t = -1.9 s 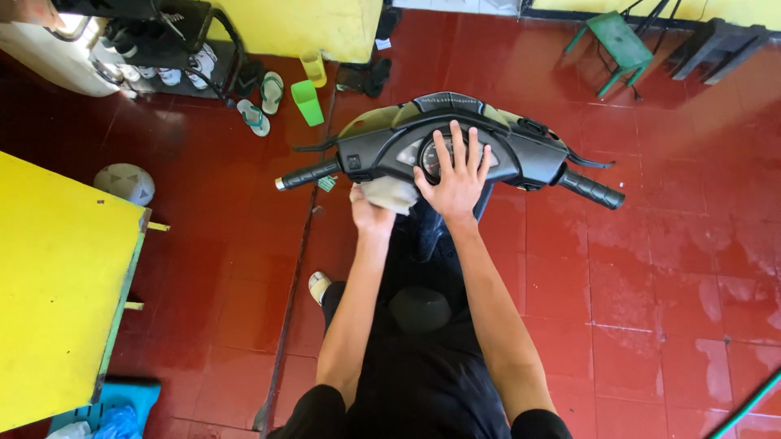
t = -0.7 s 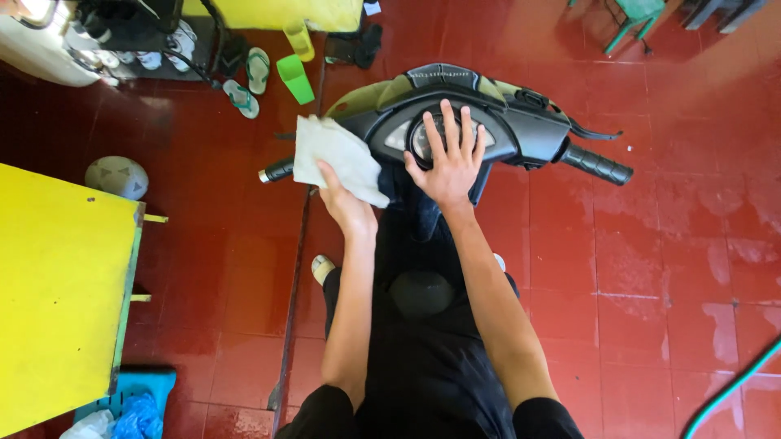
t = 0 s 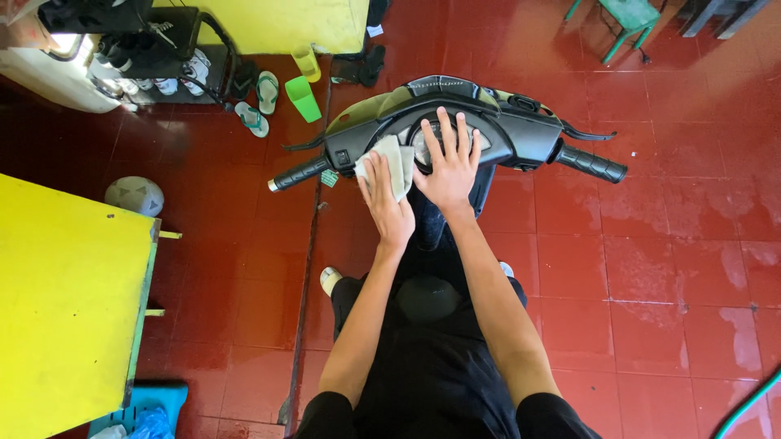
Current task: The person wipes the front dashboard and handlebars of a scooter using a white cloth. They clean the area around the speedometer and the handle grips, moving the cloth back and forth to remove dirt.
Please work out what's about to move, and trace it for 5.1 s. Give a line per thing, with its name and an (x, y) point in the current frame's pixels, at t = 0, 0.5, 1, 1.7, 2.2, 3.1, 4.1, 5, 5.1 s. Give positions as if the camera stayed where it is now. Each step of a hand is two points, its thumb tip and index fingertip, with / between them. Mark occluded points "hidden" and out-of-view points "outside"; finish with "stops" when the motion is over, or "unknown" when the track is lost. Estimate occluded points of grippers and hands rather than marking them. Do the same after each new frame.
white cloth: (388, 165) (425, 238) (475, 230) (480, 138) (482, 146) (473, 200) (453, 201) (447, 164) (451, 168)
left hand: (398, 180)/(384, 155) (428, 228)/(427, 227) (394, 194)/(389, 183) (335, 139)/(320, 127) (349, 143)/(325, 122) (349, 148)/(326, 131) (353, 156)/(327, 131) (351, 169)/(324, 138) (353, 178)/(330, 137)
right hand: (409, 153)/(422, 120) (431, 221)/(451, 195) (491, 221)/(494, 216) (459, 147)/(473, 115) (460, 152)/(480, 120) (482, 198)/(491, 190) (458, 217)/(460, 205) (426, 186)/(436, 142) (429, 184)/(441, 141)

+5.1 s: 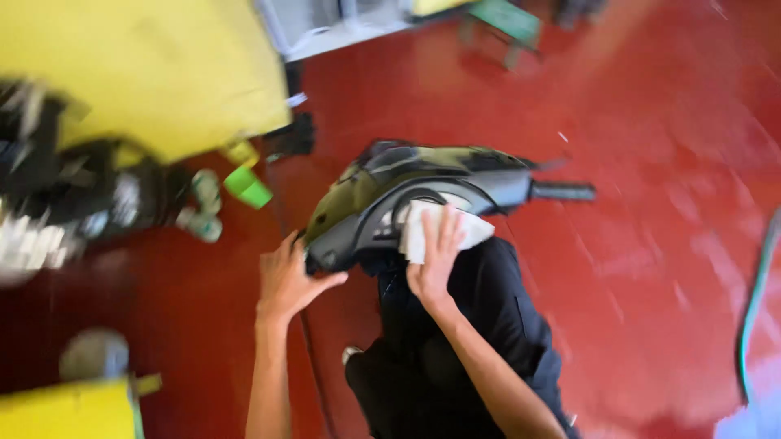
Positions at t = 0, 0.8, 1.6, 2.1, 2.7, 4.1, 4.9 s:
white cloth: (441, 230) (493, 240) (498, 174) (473, 203) (428, 218) (452, 266) (461, 240)
left hand: (346, 274)/(305, 238) (331, 261)/(310, 234) (334, 274)/(315, 235) (334, 282)/(325, 249) (333, 289)/(323, 253) (327, 281)/(304, 238) (330, 282)/(313, 240)
right hand: (424, 252)/(422, 210) (486, 239)/(494, 222) (480, 187)/(498, 153) (463, 209)/(487, 187) (422, 237)/(439, 206) (460, 254)/(460, 254) (435, 241)/(459, 229)

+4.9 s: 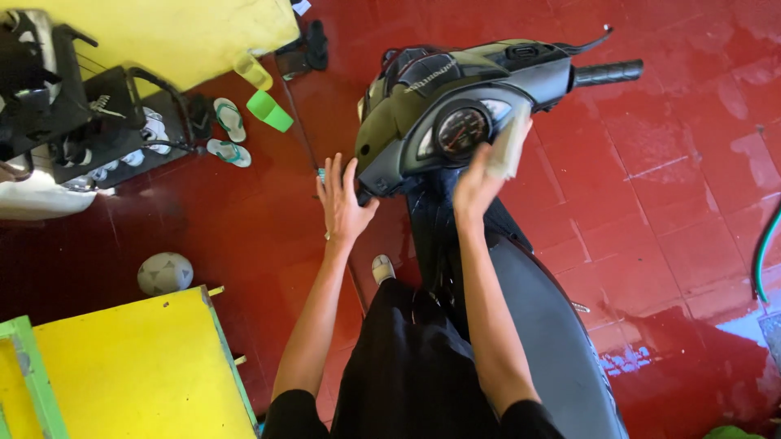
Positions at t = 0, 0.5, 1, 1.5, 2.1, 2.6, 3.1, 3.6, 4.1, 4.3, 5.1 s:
white cloth: (509, 144) (404, 186) (440, 139) (387, 148) (476, 171) (479, 163) (520, 132) (487, 166) (487, 137) (482, 161) (498, 165)
left hand: (373, 200)/(354, 158) (374, 202)/(357, 154) (376, 200)/(350, 158) (373, 198)/(343, 159) (363, 205)/(338, 166) (394, 176)/(377, 139) (407, 159)/(391, 125) (398, 151)/(392, 122) stops
right hand: (481, 148)/(506, 133) (394, 215)/(391, 170) (421, 159)/(433, 129) (382, 186)/(358, 151) (472, 175)/(477, 158) (466, 171)/(482, 148) (498, 137)/(535, 116) (483, 166)/(467, 173) (473, 149)/(504, 122) (468, 162)/(495, 145) (486, 165)/(465, 173)

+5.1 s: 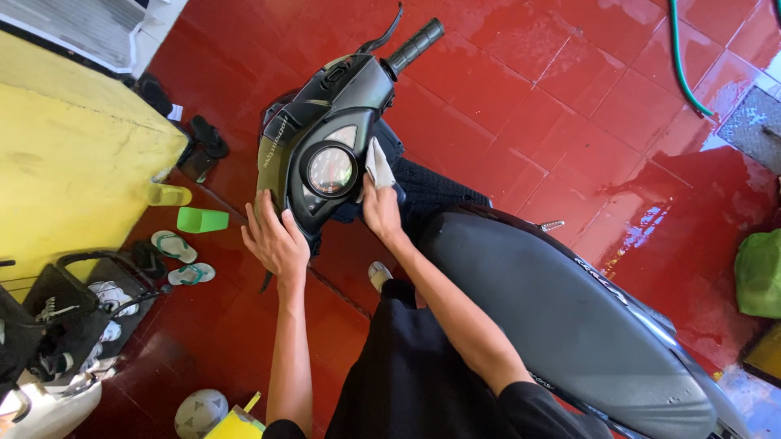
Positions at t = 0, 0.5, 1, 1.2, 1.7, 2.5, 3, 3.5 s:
white cloth: (378, 166) (382, 150) (414, 132) (404, 111) (375, 129) (392, 125) (376, 46) (475, 129)
left hand: (288, 210)/(268, 190) (286, 211)/(266, 192) (283, 204)/(263, 186) (280, 173)/(268, 160) (305, 142)/(276, 118) (301, 140)/(274, 117) (355, 61)/(349, 28) (392, 63)/(380, 19)
right hand: (366, 174)/(358, 188) (369, 158)/(377, 145) (398, 131)/(391, 148) (388, 106)/(388, 118) (361, 133)/(356, 145) (387, 123)/(386, 102) (377, 76)/(366, 38) (474, 135)/(475, 131)

